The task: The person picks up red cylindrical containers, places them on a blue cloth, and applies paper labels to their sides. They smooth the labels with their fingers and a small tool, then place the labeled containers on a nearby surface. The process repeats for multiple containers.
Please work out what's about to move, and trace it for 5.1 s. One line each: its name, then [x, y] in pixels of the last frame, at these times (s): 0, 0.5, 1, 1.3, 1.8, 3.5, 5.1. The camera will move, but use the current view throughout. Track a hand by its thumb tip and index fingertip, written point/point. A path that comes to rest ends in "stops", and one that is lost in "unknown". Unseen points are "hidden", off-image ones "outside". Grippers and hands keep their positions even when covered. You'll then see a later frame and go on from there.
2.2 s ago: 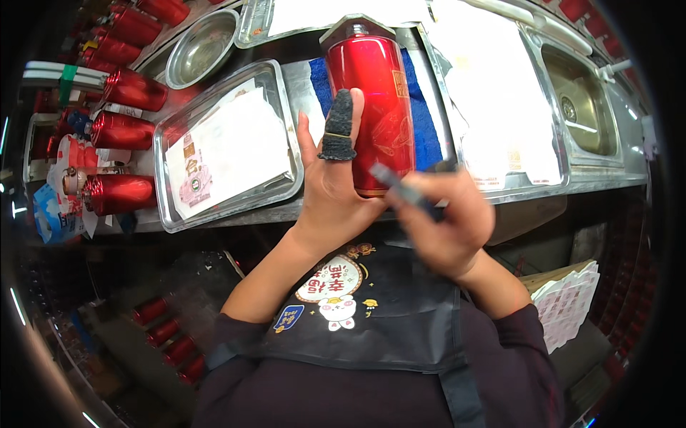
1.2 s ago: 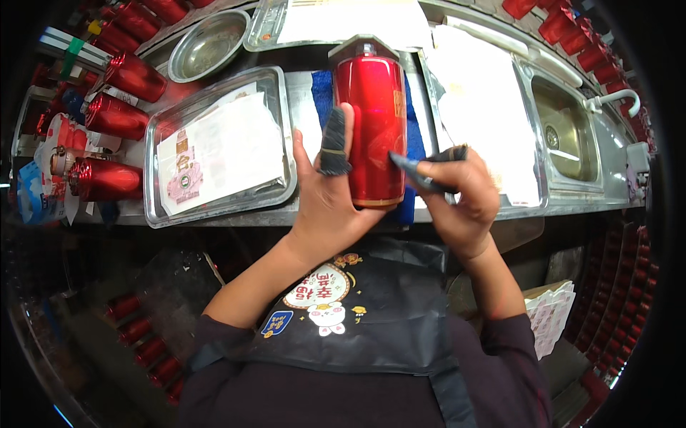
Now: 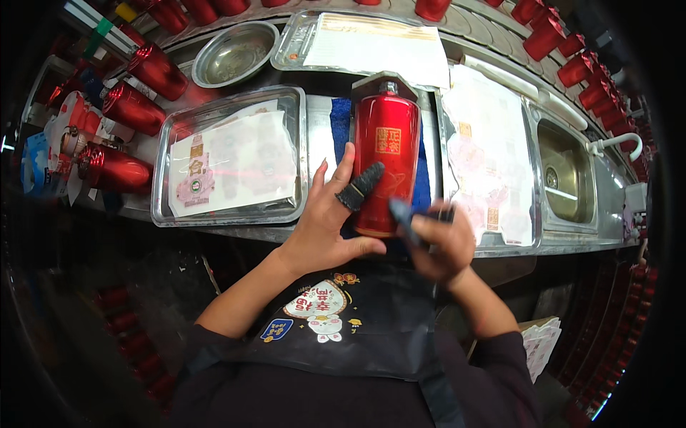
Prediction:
red bottle with square gold emblem: [385, 160] [379, 163] [400, 151] [376, 188] [162, 387] hidden hidden
red cylindrical bottle: [134, 110] [134, 110] [134, 110] [134, 110] [134, 110] [138, 110] [382, 166]
dark blue scraper card: [405, 220] [471, 162] hidden hidden hidden [492, 256] hidden
left hand: [385, 251]/[379, 172] [357, 97]/[352, 106] [410, 64]/[393, 77] [350, 96]/[340, 96] [161, 396]/[163, 402] [140, 75]/[108, 96] [417, 132]/[361, 101]
right hand: [407, 217]/[422, 210] [475, 157]/[481, 157] [389, 211]/[417, 153] [374, 268]/[400, 185] [253, 237]/[189, 206] [482, 218]/[485, 182] [388, 234]/[413, 179]

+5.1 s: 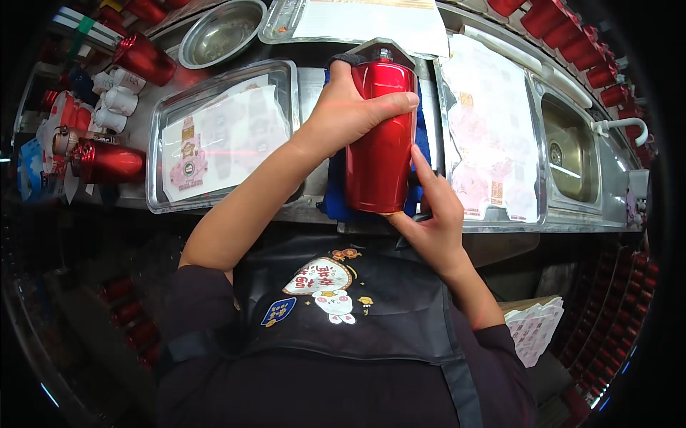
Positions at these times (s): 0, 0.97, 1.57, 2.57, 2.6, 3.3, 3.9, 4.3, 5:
red cylindrical bottle: [381, 137] [367, 129] [367, 129] [367, 129] [367, 129] [367, 129] [382, 130] stops
dark blue scraper card: hidden hidden [461, 216] [459, 205] [459, 205] [445, 224] [429, 222] [419, 221] [407, 232]
decal label with gold characters: [189, 156] [189, 156] [189, 156] [191, 155] [192, 155] [172, 143] [305, 205] [386, 133] [387, 130]
left hand: [418, 101]/[358, 71] [383, 181]/[385, 162] [132, 98]/[126, 90] [196, 123]/[189, 112] [195, 122]/[190, 111] [176, 119]/[168, 120] [277, 172]/[282, 130] [392, 72]/[393, 59] [390, 73]/[391, 60]
right hand: [389, 208]/[414, 150] [417, 214]/[425, 206] [450, 178]/[450, 174] [453, 172]/[449, 172] [453, 172]/[449, 172] [435, 198]/[447, 157] [414, 200]/[416, 134] [407, 177]/[415, 132] [387, 185]/[415, 137]

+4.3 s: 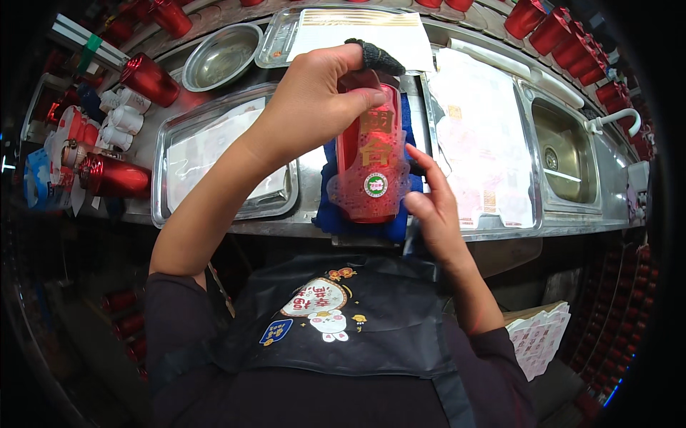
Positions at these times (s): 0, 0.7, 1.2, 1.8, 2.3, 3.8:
dark blue scraper card: [415, 240] [403, 251] [409, 242] [415, 230] hidden hidden
left hand: [381, 95]/[382, 83] [380, 96]/[381, 84] [355, 182]/[337, 134] [363, 177]/[345, 130] [377, 163]/[356, 131] [369, 123]/[351, 115]
right hand: [401, 197]/[408, 153] [381, 206]/[409, 159] [387, 210]/[407, 143] [396, 195]/[414, 126] [384, 170]/[389, 107] [391, 124]/[404, 115]

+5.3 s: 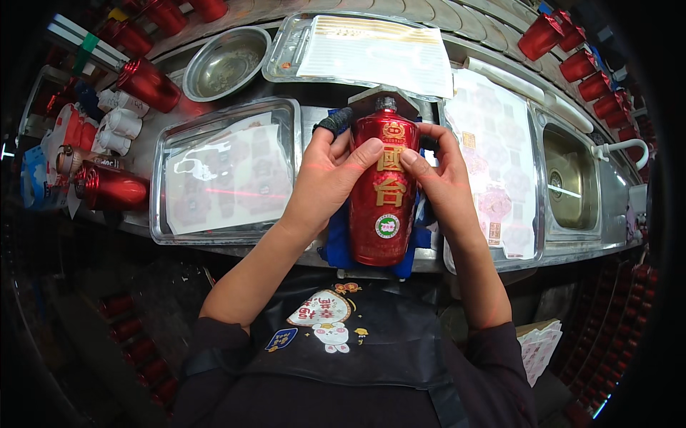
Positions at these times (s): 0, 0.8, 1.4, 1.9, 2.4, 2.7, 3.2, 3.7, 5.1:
dark blue scraper card: [426, 212] [427, 209] [428, 234] [418, 245] [427, 245] [428, 245] [429, 236] [426, 227] hidden
decal label with gold characters: [390, 182] [391, 185] [390, 180] [388, 175] [386, 175] [385, 176] [385, 176] [387, 175] [391, 165]
left hand: [377, 138]/[360, 128] [398, 136]/[363, 127] [383, 172]/[353, 158] [381, 181]/[356, 151] [378, 196]/[348, 137] [382, 195]/[349, 173] [375, 191]/[346, 165] [378, 172]/[350, 151] [366, 209]/[350, 162]
right hand: [402, 152]/[416, 127] [404, 147]/[413, 131] [409, 177]/[420, 143] [398, 197]/[418, 150] [410, 195]/[415, 156] [413, 192]/[416, 154] [411, 173]/[411, 156] [410, 164]/[411, 155] [411, 201]/[413, 174]

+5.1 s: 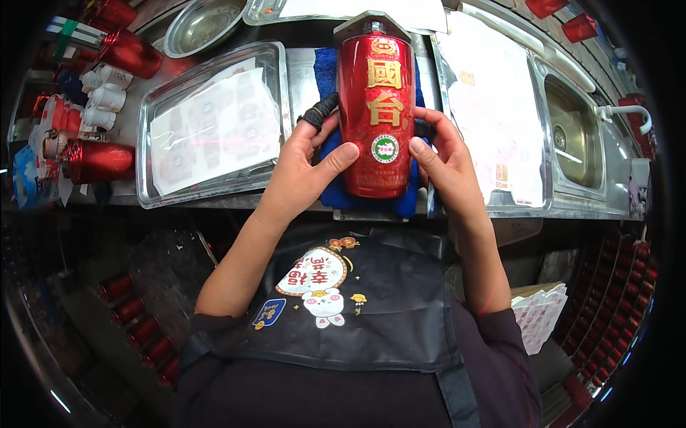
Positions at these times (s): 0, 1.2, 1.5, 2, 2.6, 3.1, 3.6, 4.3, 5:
dark blue scraper card: hidden [440, 146] [430, 135] [437, 126] [445, 123] [435, 127] [439, 128] [437, 101] [446, 89]
left hand: [358, 149]/[339, 103] [394, 125]/[351, 87] [393, 124]/[348, 86] [394, 116]/[350, 89] [392, 140]/[359, 80] [369, 144]/[357, 114] [377, 105]/[367, 89] [358, 71]/[347, 46] [389, 104]/[369, 89]
right hand: [408, 139]/[409, 114] [449, 123]/[441, 105] [427, 126]/[442, 102] [435, 122]/[450, 96] [441, 118]/[453, 95] [431, 125]/[443, 99] [435, 125]/[447, 101] [431, 96]/[446, 71] [445, 78]/[452, 59]

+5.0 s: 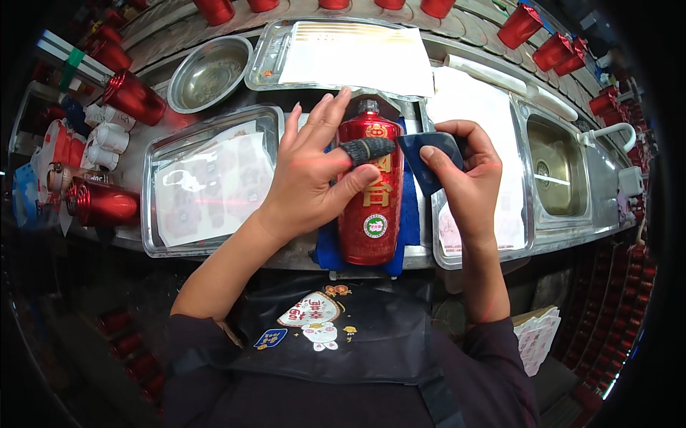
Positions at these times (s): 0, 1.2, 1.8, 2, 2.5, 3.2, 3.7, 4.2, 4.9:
dark blue scraper card: [430, 159] [433, 162] [436, 162] [426, 159] [422, 132] [398, 195] [424, 182] [391, 216] [390, 243]
left hand: [378, 179]/[360, 160] [345, 166]/[339, 159] [363, 170]/[350, 165] [338, 173]/[340, 155] [338, 167]/[338, 143] [341, 168]/[335, 136] [370, 177]/[344, 137] [361, 188]/[340, 140] [360, 193]/[341, 148]
right hand: [429, 150]/[436, 130] [430, 155]/[440, 133] [434, 154]/[444, 133] [418, 151]/[429, 128] [405, 133]/[407, 109] [398, 203]/[393, 182] [425, 176]/[426, 147] [399, 228]/[392, 215] [390, 238]/[394, 225]

